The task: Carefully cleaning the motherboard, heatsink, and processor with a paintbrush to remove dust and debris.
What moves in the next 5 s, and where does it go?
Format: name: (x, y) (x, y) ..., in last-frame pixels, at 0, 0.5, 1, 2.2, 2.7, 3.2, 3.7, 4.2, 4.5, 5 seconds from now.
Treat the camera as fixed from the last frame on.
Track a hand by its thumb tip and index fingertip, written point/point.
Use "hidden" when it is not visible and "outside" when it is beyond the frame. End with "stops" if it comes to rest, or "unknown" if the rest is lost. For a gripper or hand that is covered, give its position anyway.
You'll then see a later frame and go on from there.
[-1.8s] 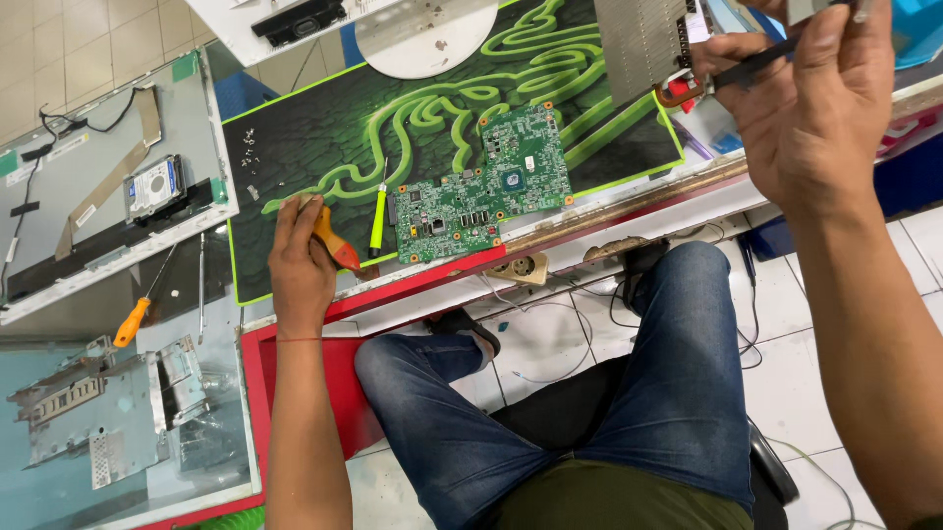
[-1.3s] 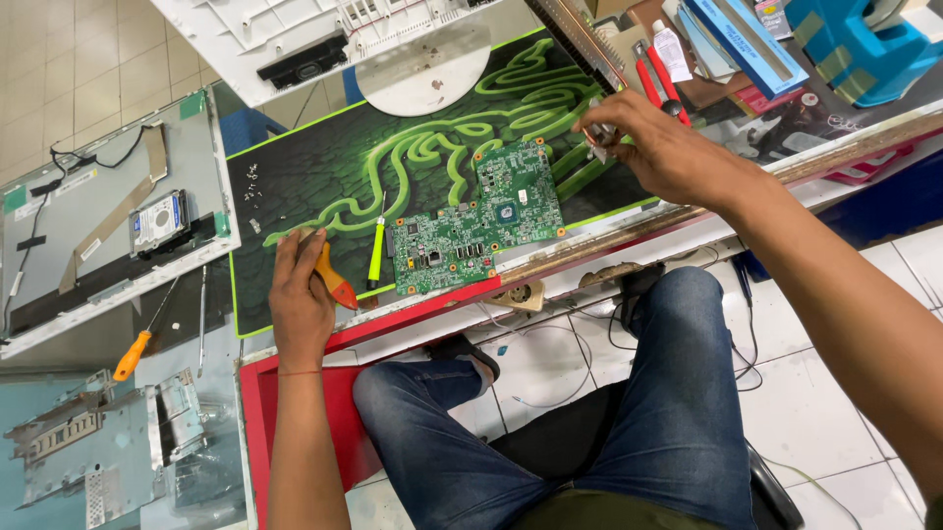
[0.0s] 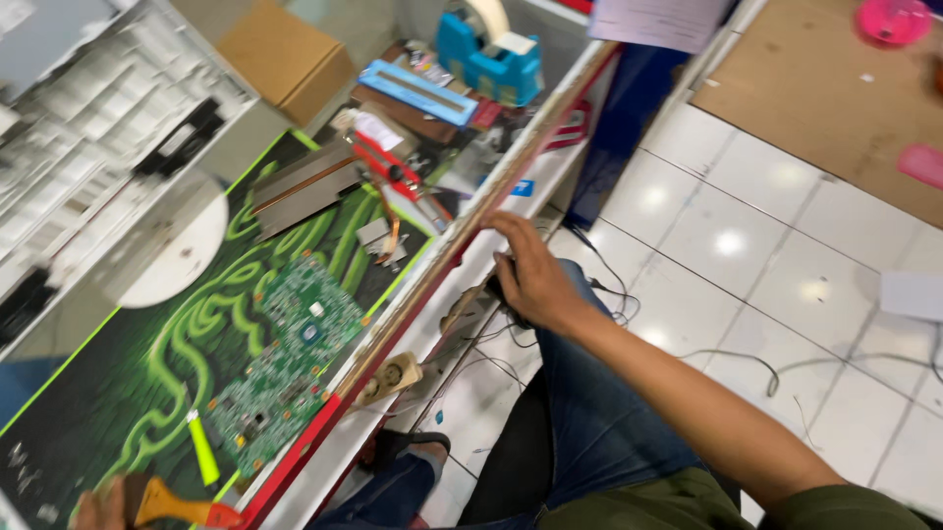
paintbrush with orange and red handle: (165, 503) (165, 503) (165, 503) (165, 503) (165, 503) (165, 503) (165, 503) (161, 506) outside (213, 385)
right hand: (494, 256)/(481, 223) (569, 372)/(566, 326) (528, 470)/(525, 437) (393, 350)/(401, 340) (363, 365)/(305, 284) (357, 357)/(317, 297) (356, 357)/(323, 298) (363, 357)/(325, 305) stops

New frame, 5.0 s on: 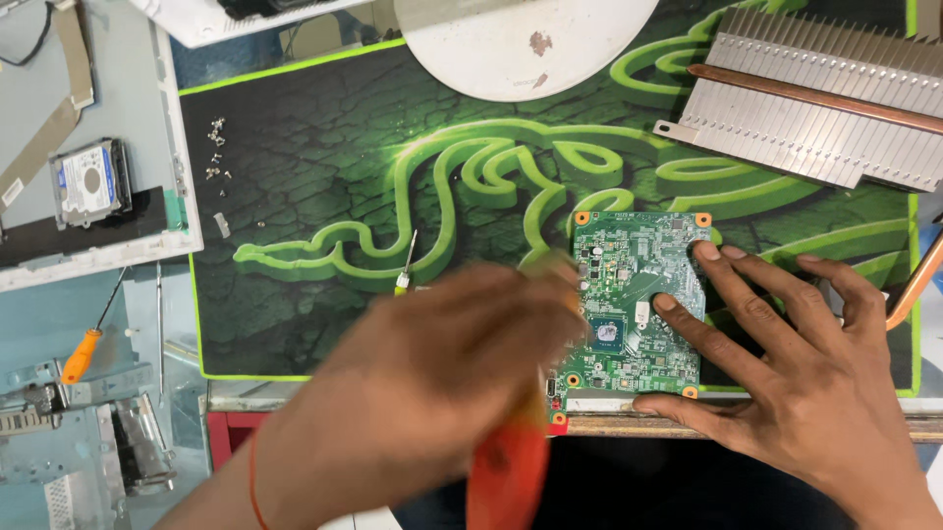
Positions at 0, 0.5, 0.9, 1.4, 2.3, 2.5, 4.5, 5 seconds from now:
finned metal heatsink with copper pipe: (821, 100) (821, 100) (821, 100) (821, 100) (821, 100) (821, 100) hidden (768, 157)
paintbrush with orange and red handle: (523, 405) (551, 327) (531, 243) (514, 203) (195, 306) (203, 305) (203, 295) (199, 345)
left hand: (554, 353)/(580, 337) (583, 316)/(596, 283) (517, 220)/(540, 183) (519, 189)/(516, 176) (265, 286)/(219, 272) (276, 288)/(235, 277) (280, 281)/(266, 279) (294, 329)/(258, 335)

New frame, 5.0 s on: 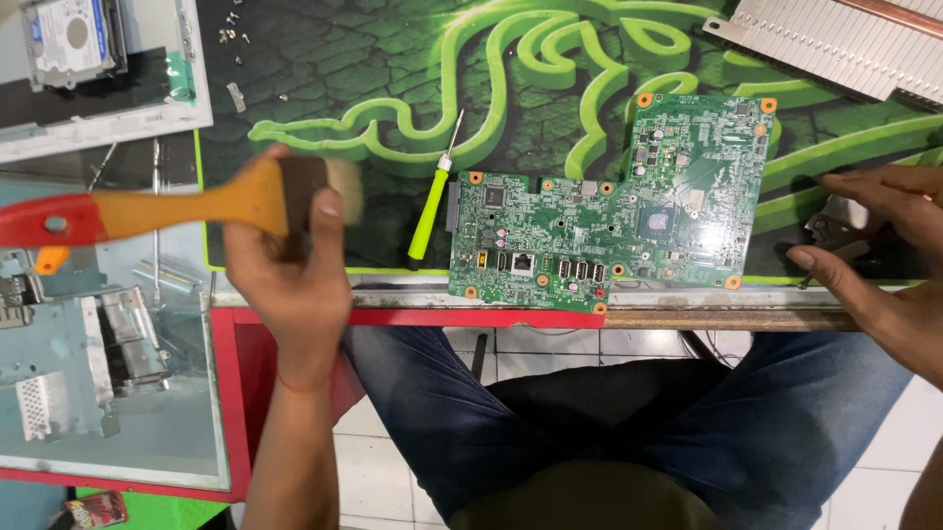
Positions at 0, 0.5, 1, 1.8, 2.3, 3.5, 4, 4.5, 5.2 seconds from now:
finned metal heatsink with copper pipe: (855, 29) (895, 15) (895, 15) (853, 18) (824, 1) (591, 73) (578, 53) (580, 57) (597, 34)
paintbrush with orange and red handle: (228, 203) (599, 313) (712, 408) (327, 161) (326, 166) (330, 160) stops
left hand: (331, 200)/(289, 205) (613, 335)/(582, 344) (704, 423)/(666, 410) (339, 191)/(313, 177) (337, 190)/(308, 180) (342, 181)/(310, 175) (343, 180)/(311, 176) (343, 179)/(311, 175) (421, 106)/(361, 77)
right hand: (799, 248)/(835, 175) (697, 270)/(736, 156) (685, 266)/(731, 165) (811, 246)/(849, 180) (762, 234)/(830, 166) (655, 281)/(681, 186) (645, 253)/(681, 148) (633, 245)/(652, 192) (634, 260)/(679, 161)

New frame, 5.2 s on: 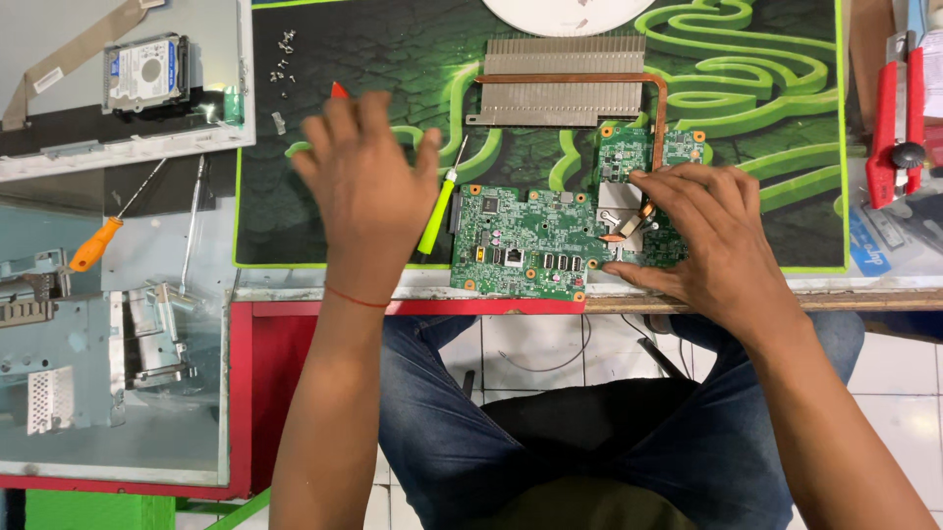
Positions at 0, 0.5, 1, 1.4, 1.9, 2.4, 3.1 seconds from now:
finned metal heatsink with copper pipe: (569, 79) (589, 90) (484, 146) (376, 176) (450, 92) (503, 87) (591, 85)
paintbrush with orange and red handle: (340, 96) (332, 179) (341, 503) (423, 385) (202, 244) (317, 231) (298, 203)
left hand: (433, 139)/(386, 115) (355, 186)/(339, 218) (482, 428)/(420, 342) (524, 291)/(475, 263) (240, 217)/(220, 204) (310, 224)/(319, 189) (541, 185)/(512, 100)
right hand: (607, 264)/(636, 179) (799, 260)/(729, 133) (840, 255)/(671, 175) (754, 254)/(608, 160) (888, 144)/(669, 127) (941, 169)/(737, 127) (715, 315)/(681, 169)

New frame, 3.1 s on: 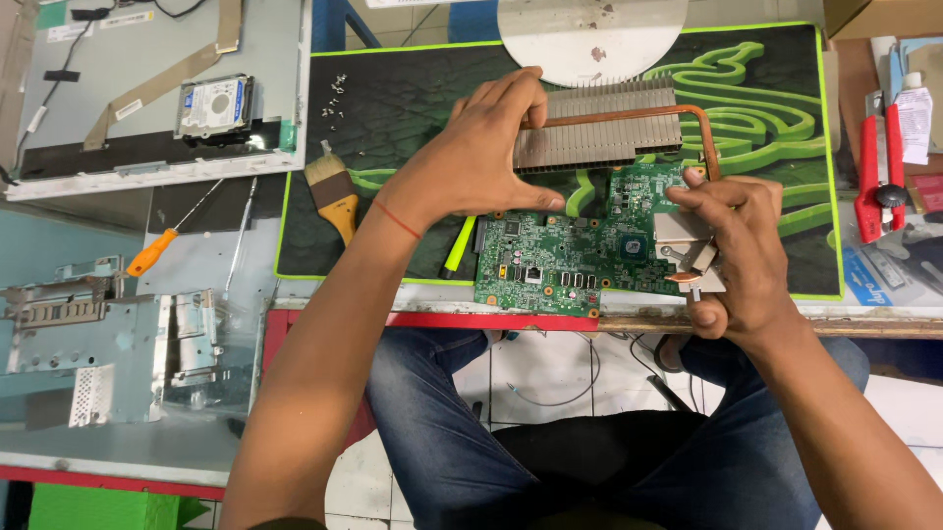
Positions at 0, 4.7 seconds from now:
finned metal heatsink with copper pipe: (601, 121) (586, 109)
right hand: (711, 318)/(680, 193) (672, 243)/(635, 232)

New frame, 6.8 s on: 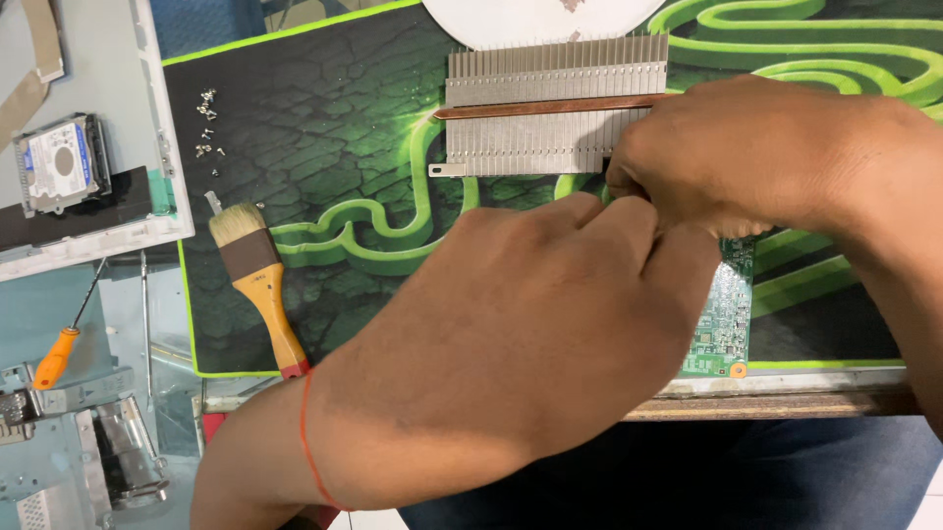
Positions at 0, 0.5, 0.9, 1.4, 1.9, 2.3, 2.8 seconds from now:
small lime green screwdriver: (541, 306) (635, 328) hidden hidden hidden hidden hidden
left hand: (620, 276)/(637, 267) (623, 329)/(590, 361) (667, 310)/(625, 341) (662, 292)/(639, 299) (636, 355)/(631, 369) (649, 332)/(638, 328) (611, 331)/(627, 336)
right hand: (706, 215)/(697, 224) (656, 298)/(680, 244) (668, 272)/(690, 256) (665, 279)/(680, 260) (675, 248)/(669, 236) (701, 224)/(698, 210) (687, 225)/(683, 233)

